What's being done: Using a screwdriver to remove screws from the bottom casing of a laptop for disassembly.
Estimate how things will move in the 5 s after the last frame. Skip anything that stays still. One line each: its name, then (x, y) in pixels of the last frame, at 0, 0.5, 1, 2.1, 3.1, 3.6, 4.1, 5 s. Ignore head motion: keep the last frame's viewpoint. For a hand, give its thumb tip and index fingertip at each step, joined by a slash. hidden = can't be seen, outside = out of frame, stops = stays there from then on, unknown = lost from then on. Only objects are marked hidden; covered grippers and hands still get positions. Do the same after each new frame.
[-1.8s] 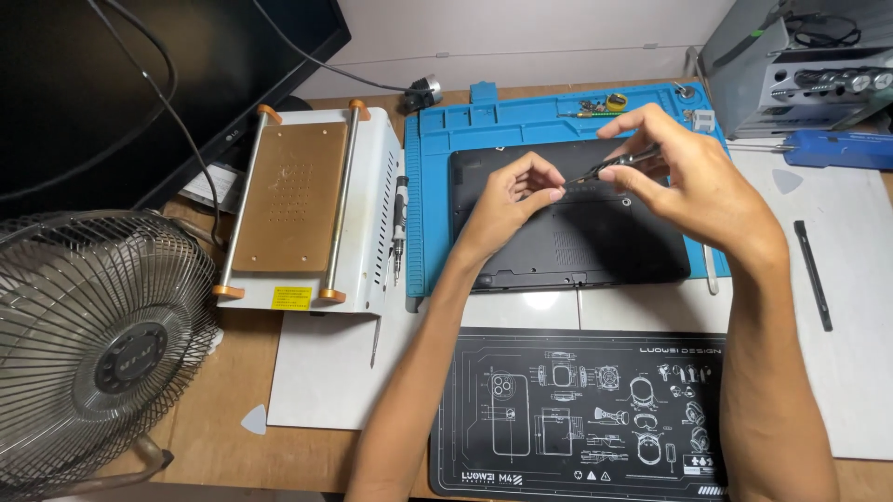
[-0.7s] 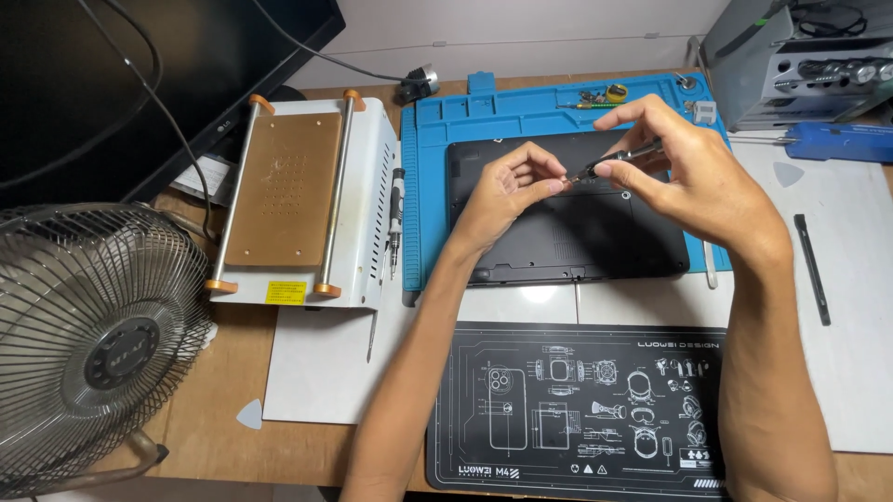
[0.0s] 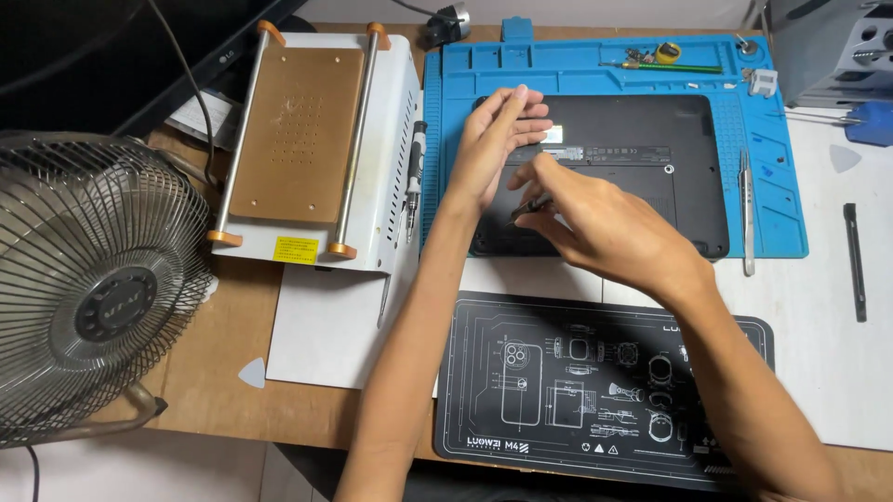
dark metal precision screwdriver: (537, 206) (501, 228) (491, 232) (484, 230) (482, 231) (479, 235) (481, 237) (648, 133)
left hand: (522, 92)/(541, 102) (515, 91)/(536, 100) (518, 91)/(535, 98) (517, 91)/(537, 99) (519, 93)/(537, 99) (524, 97)/(540, 103) (524, 97)/(540, 101) (567, 146)/(572, 135)
right hand: (525, 225)/(528, 197) (507, 246)/(506, 229) (490, 252)/(485, 224) (484, 247)/(482, 216) (494, 248)/(475, 210) (492, 250)/(477, 215) (499, 251)/(474, 218) (627, 150)/(631, 124)

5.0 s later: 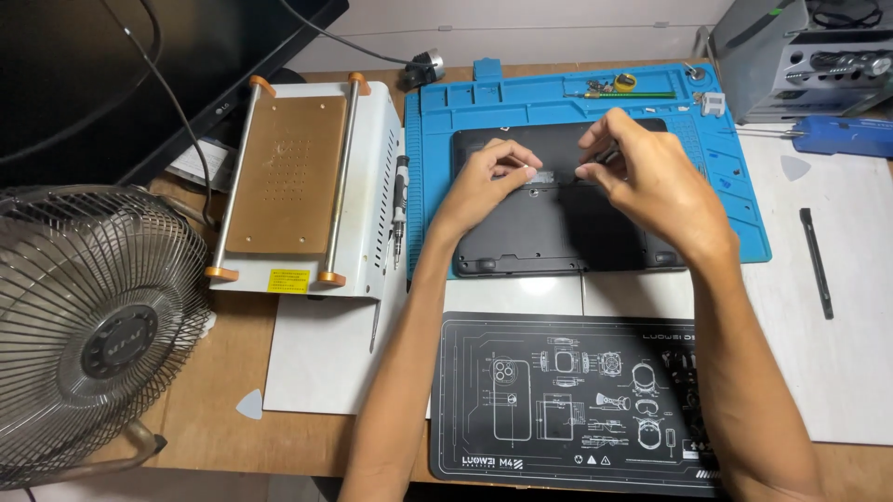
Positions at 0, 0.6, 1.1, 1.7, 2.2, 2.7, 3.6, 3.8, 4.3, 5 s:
dark metal precision screwdriver: (603, 158) (587, 164) (586, 162) (577, 163) (567, 123) (561, 125) (472, 250) (474, 243) (471, 251) (469, 257)
left hand: (535, 173)/(539, 163) (552, 208)/(550, 185) (548, 201)/(548, 196) (543, 188)/(544, 186) (533, 166)/(540, 161) (516, 144)/(535, 141) (460, 119)/(486, 123) (461, 120)/(488, 123) (466, 121)/(489, 123) (468, 124)/(490, 127)
right hand: (586, 173)/(587, 150) (573, 180)/(574, 154) (567, 176)/(569, 151) (571, 180)/(570, 137) (553, 143)/(585, 94) (549, 141)/(594, 99) (462, 256)/(457, 228) (462, 250)/(457, 220) (460, 260)/(454, 231) (460, 261)/(448, 237)

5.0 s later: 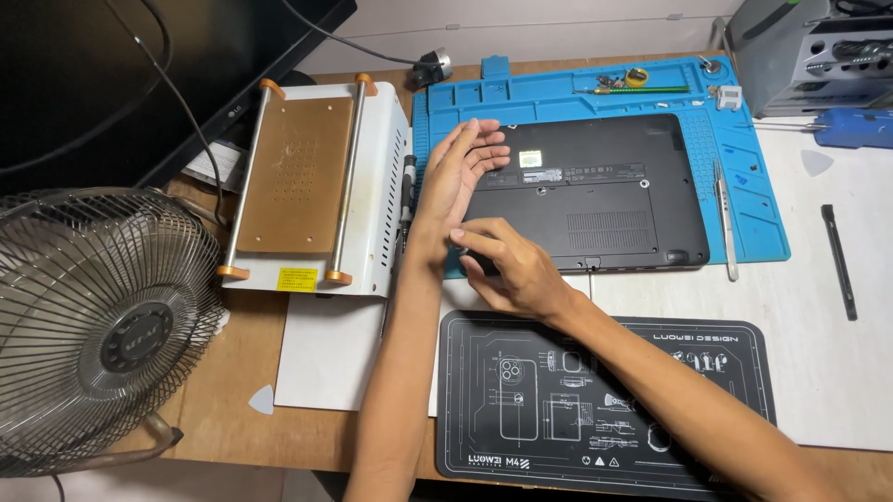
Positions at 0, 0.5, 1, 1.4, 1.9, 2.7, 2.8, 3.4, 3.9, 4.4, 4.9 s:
dark metal precision screwdriver: (473, 255) (472, 259) (470, 258) (467, 253) (484, 219) (602, 133) (602, 133) (605, 133) (602, 135) stops
left hand: (473, 121)/(496, 124) (473, 123)/(495, 122) (474, 123)/(497, 123) (475, 123)/(496, 122) (477, 124)/(498, 122) (535, 165)/(539, 153) (536, 168)/(540, 158) (557, 190)/(561, 170) (562, 181)/(561, 177) (558, 182)/(556, 181) (555, 181)/(554, 179)
right hand: (465, 259)/(452, 235) (462, 265)/(450, 240) (461, 264)/(452, 247) (460, 262)/(453, 234) (467, 234)/(470, 217) (590, 134)/(598, 117) (592, 134)/(599, 118) (595, 131)/(600, 118) (592, 131)/(598, 120) (585, 136)/(593, 117) (582, 137)/(591, 114)

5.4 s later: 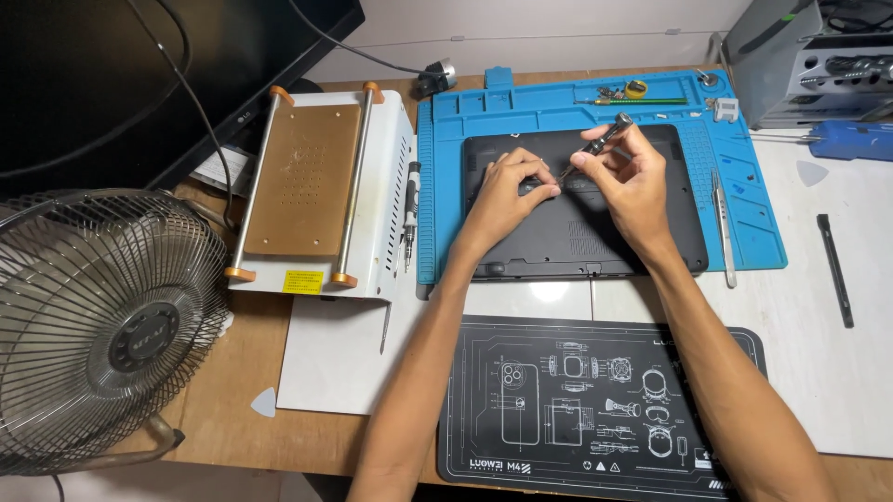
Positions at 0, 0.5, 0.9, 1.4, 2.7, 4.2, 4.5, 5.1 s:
dark metal precision screwdriver: (594, 148) (596, 147) (610, 140) (558, 167) stops
left hand: (557, 191)/(554, 190) (561, 198)/(551, 193) (555, 182)/(550, 184) (529, 156)/(514, 165) (530, 157)/(517, 166) (518, 147)/(508, 175) stops
right hand: (576, 154)/(586, 131) (580, 152)/(590, 132) (605, 135)/(614, 113) (555, 178)/(574, 140) (543, 186)/(560, 150) stops

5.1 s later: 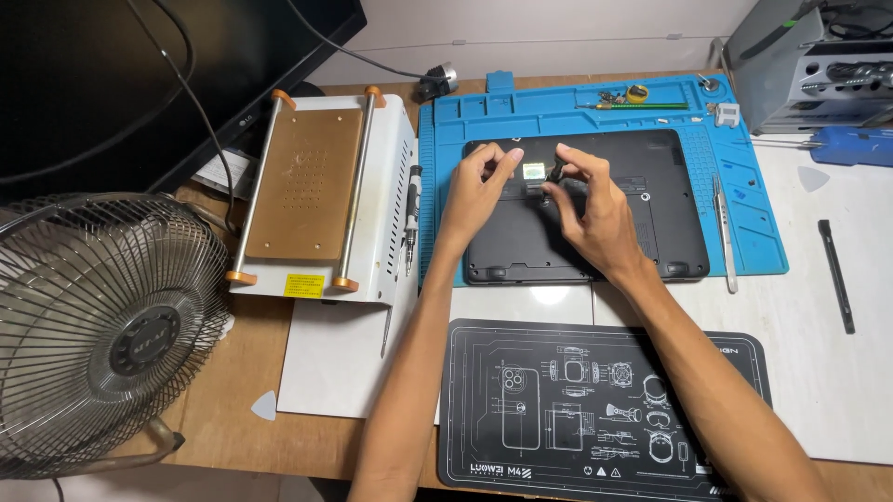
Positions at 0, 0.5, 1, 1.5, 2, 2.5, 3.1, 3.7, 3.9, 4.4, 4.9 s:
dark metal precision screwdriver: (555, 173) (544, 175) (553, 175) (545, 172) (574, 160) (585, 156) (585, 157) (578, 175) (593, 220) (589, 236) (635, 212)
left hand: (519, 151)/(510, 178) (518, 152)/(510, 178) (519, 153)/(511, 176) (532, 170)/(523, 171) (539, 179)/(536, 180) (536, 172)/(532, 175) (535, 175)/(534, 179) (458, 125)/(490, 136) (453, 127)/(485, 140) (460, 131)/(484, 143) (465, 137)/(474, 145)
right hand: (551, 189)/(563, 150) (537, 193)/(545, 149) (544, 189)/(561, 151) (536, 191)/(543, 158) (557, 167)/(561, 147) (570, 162)/(577, 140) (568, 163)/(577, 144) (571, 185)/(575, 150) (579, 233)/(604, 189) (582, 248)/(620, 212) (622, 222)/(692, 194)

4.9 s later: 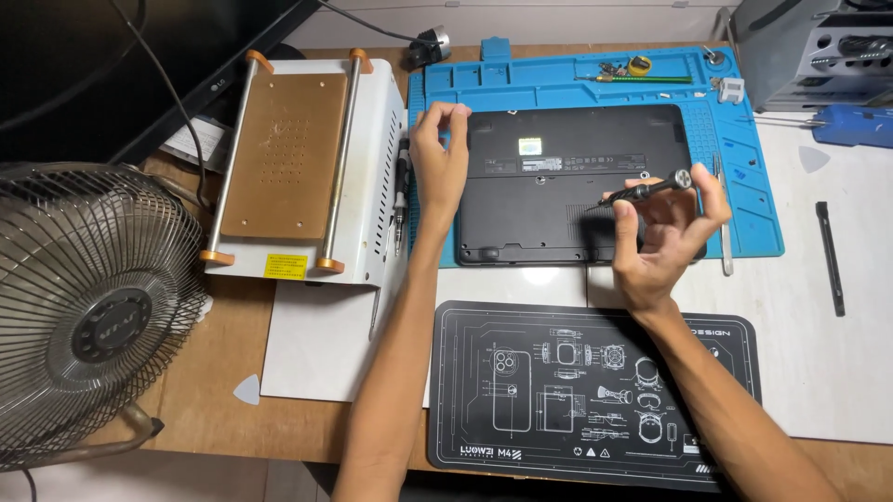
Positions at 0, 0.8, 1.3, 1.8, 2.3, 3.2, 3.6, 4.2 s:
dark metal precision screwdriver: (639, 191) (589, 214) (586, 215) (598, 213) (485, 316) (503, 313) (500, 388) (505, 380)
black laptop: (578, 185) (578, 185) (581, 187) (588, 174) (592, 174) (611, 167) stops
left hand: (460, 107)/(469, 117) (455, 110)/(456, 117) (446, 117)/(459, 121) (455, 104)/(465, 87) (459, 103)/(460, 85) (459, 109)/(468, 90) stops
right hand: (624, 202)/(701, 173) (574, 212)/(611, 214) (575, 209)/(597, 214) (587, 214)/(606, 206) (491, 325)/(483, 329) (485, 317)/(489, 309) (467, 386)/(473, 357) (467, 376)/(473, 347)

